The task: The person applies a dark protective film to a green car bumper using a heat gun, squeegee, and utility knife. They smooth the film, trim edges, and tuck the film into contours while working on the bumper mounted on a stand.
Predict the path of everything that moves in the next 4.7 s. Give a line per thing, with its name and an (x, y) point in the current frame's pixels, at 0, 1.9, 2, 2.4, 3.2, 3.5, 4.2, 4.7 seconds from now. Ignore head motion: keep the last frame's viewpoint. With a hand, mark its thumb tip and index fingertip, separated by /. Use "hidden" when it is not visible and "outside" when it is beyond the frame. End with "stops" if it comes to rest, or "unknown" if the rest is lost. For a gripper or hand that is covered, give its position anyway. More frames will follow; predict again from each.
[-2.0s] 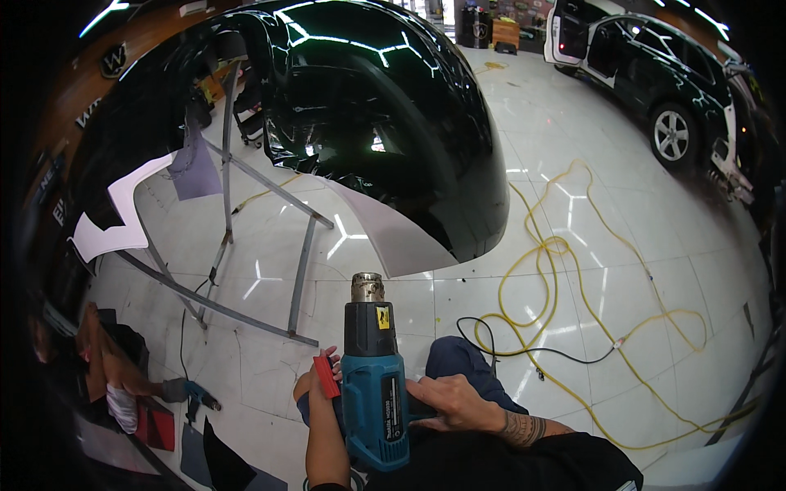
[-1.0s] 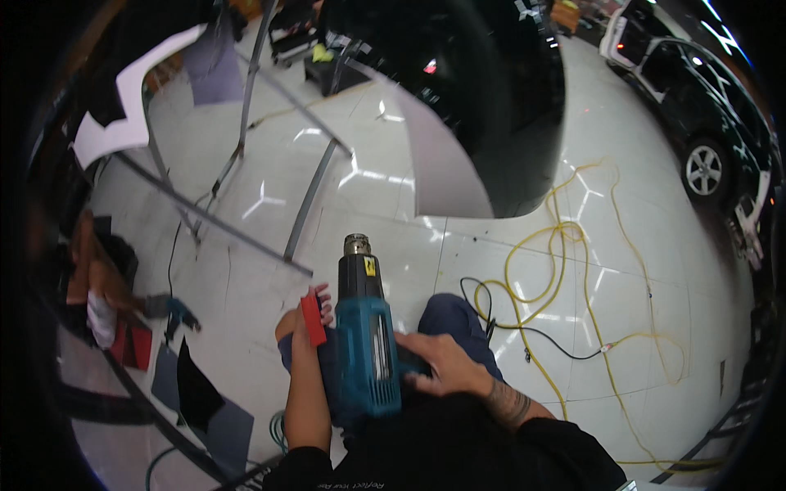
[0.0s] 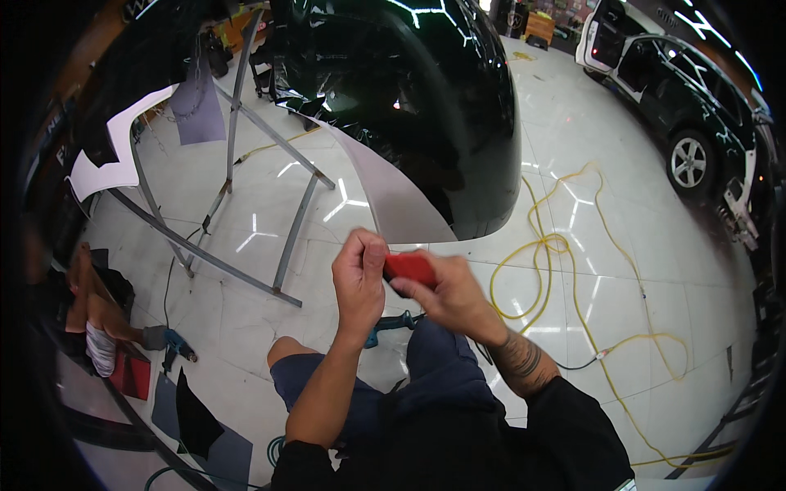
red squeegee with blue edge: (409, 270) (398, 194) (405, 190) (439, 105) (405, 48) (391, 41) (380, 44) (381, 46)
left hand: (362, 233)/(370, 246) (374, 189)/(389, 195) (372, 188)/(388, 194) (328, 169)/(336, 163) (312, 212)/(314, 201) (324, 152)/(332, 146) (325, 131)/(331, 140) (333, 134)/(338, 139)
right hand: (394, 282)/(399, 260) (409, 192)/(411, 172) (412, 196)/(415, 176) (428, 96)/(429, 86) (393, 33)/(401, 25) (380, 24)/(387, 18) (371, 30)/(384, 24) (370, 31)/(381, 28)

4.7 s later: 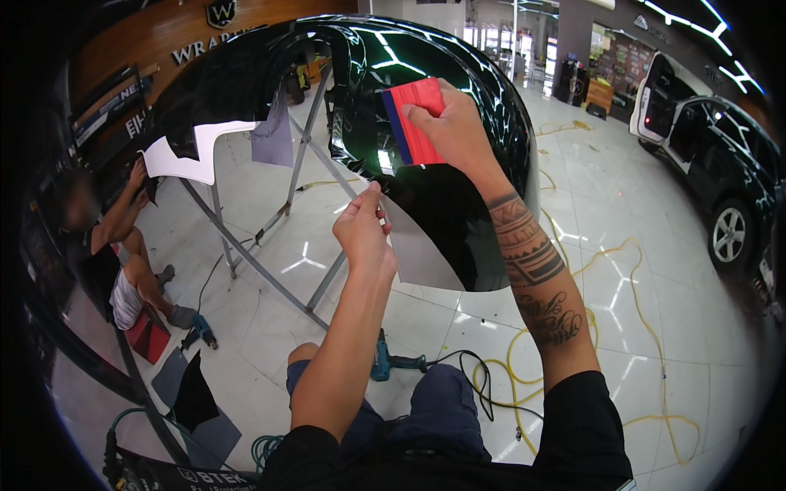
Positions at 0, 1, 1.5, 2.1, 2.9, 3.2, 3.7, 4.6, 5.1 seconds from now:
red squeegee with blue edge: (415, 122) (407, 134) (405, 137) (400, 141) (403, 137) (394, 140) (396, 147) (445, 250) (319, 403)
left hand: (374, 186)/(379, 190) (366, 186)/(371, 190) (369, 176)/(372, 185) (379, 174)/(384, 181) (368, 168)/(365, 175) (368, 166)/(365, 171) (369, 168)/(367, 167) (371, 178)/(363, 172) (312, 378)/(317, 378)
right hand: (406, 110)/(418, 106) (399, 125)/(405, 119) (396, 127)/(404, 121) (393, 130)/(401, 121) (394, 128)/(404, 122) (387, 126)/(395, 120) (388, 130)/(397, 123) (437, 240)/(439, 234) (353, 357)/(354, 355)

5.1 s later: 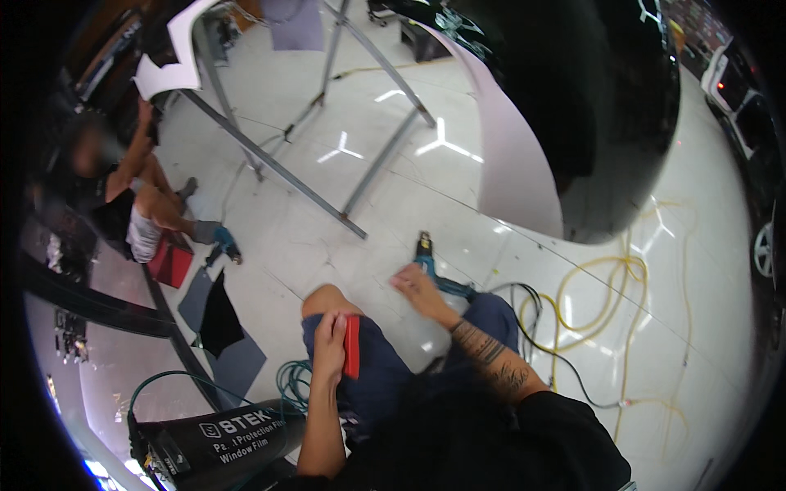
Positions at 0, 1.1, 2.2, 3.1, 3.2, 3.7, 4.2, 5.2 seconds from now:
teal heat gun: (426, 264) (359, 283) (355, 280) (480, 359) (599, 393) (586, 352) (411, 279) (416, 322)
red squeegee with blue edge: (351, 346) hidden hidden (344, 284) (350, 283) (344, 286) (307, 321) (545, 80)
left hand: (345, 316)/(350, 314) (332, 311)/(320, 280) (330, 283)/(326, 272) (355, 293)/(337, 267) (362, 293)/(344, 266) (355, 292)/(338, 267) (316, 317)/(293, 300) (453, 114)/(494, 108)
right hand: (395, 283)/(396, 279) (380, 337)/(386, 291) (376, 333)/(383, 289) (451, 420)/(478, 378) (501, 474)/(533, 419) (564, 402)/(560, 374) (421, 293)/(422, 283) (538, 94)/(563, 93)

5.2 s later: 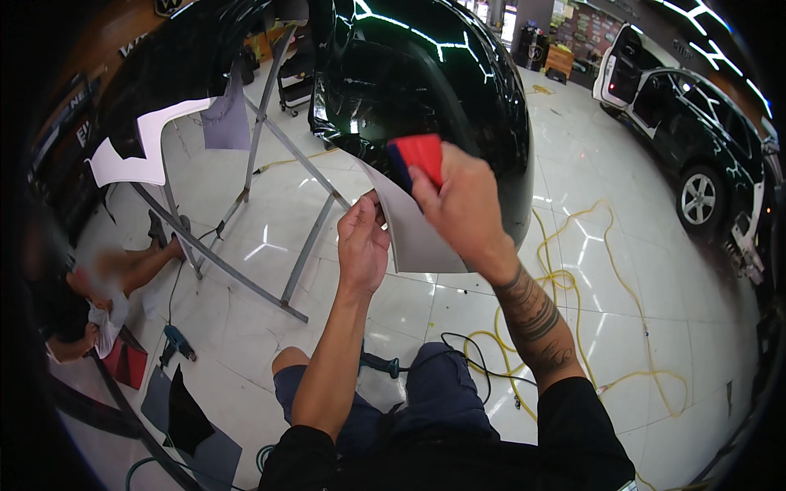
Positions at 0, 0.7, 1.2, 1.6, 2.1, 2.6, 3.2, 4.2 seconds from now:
red squeegee with blue edge: (416, 161) (412, 145) (445, 148) (400, 183) (387, 163) (405, 131) (416, 137) (376, 129)
left hand: (360, 198)/(389, 187) (351, 195)/(393, 184) (351, 190)/(397, 186) (349, 190)/(396, 184) (355, 193)/(401, 185) stops
right hand: (413, 172)/(430, 166) (409, 150)/(421, 148) (431, 155)/(449, 149) (404, 196)/(413, 187) (392, 173)/(402, 165) (403, 139)/(414, 131) (407, 138)/(416, 129) (378, 139)/(390, 134)

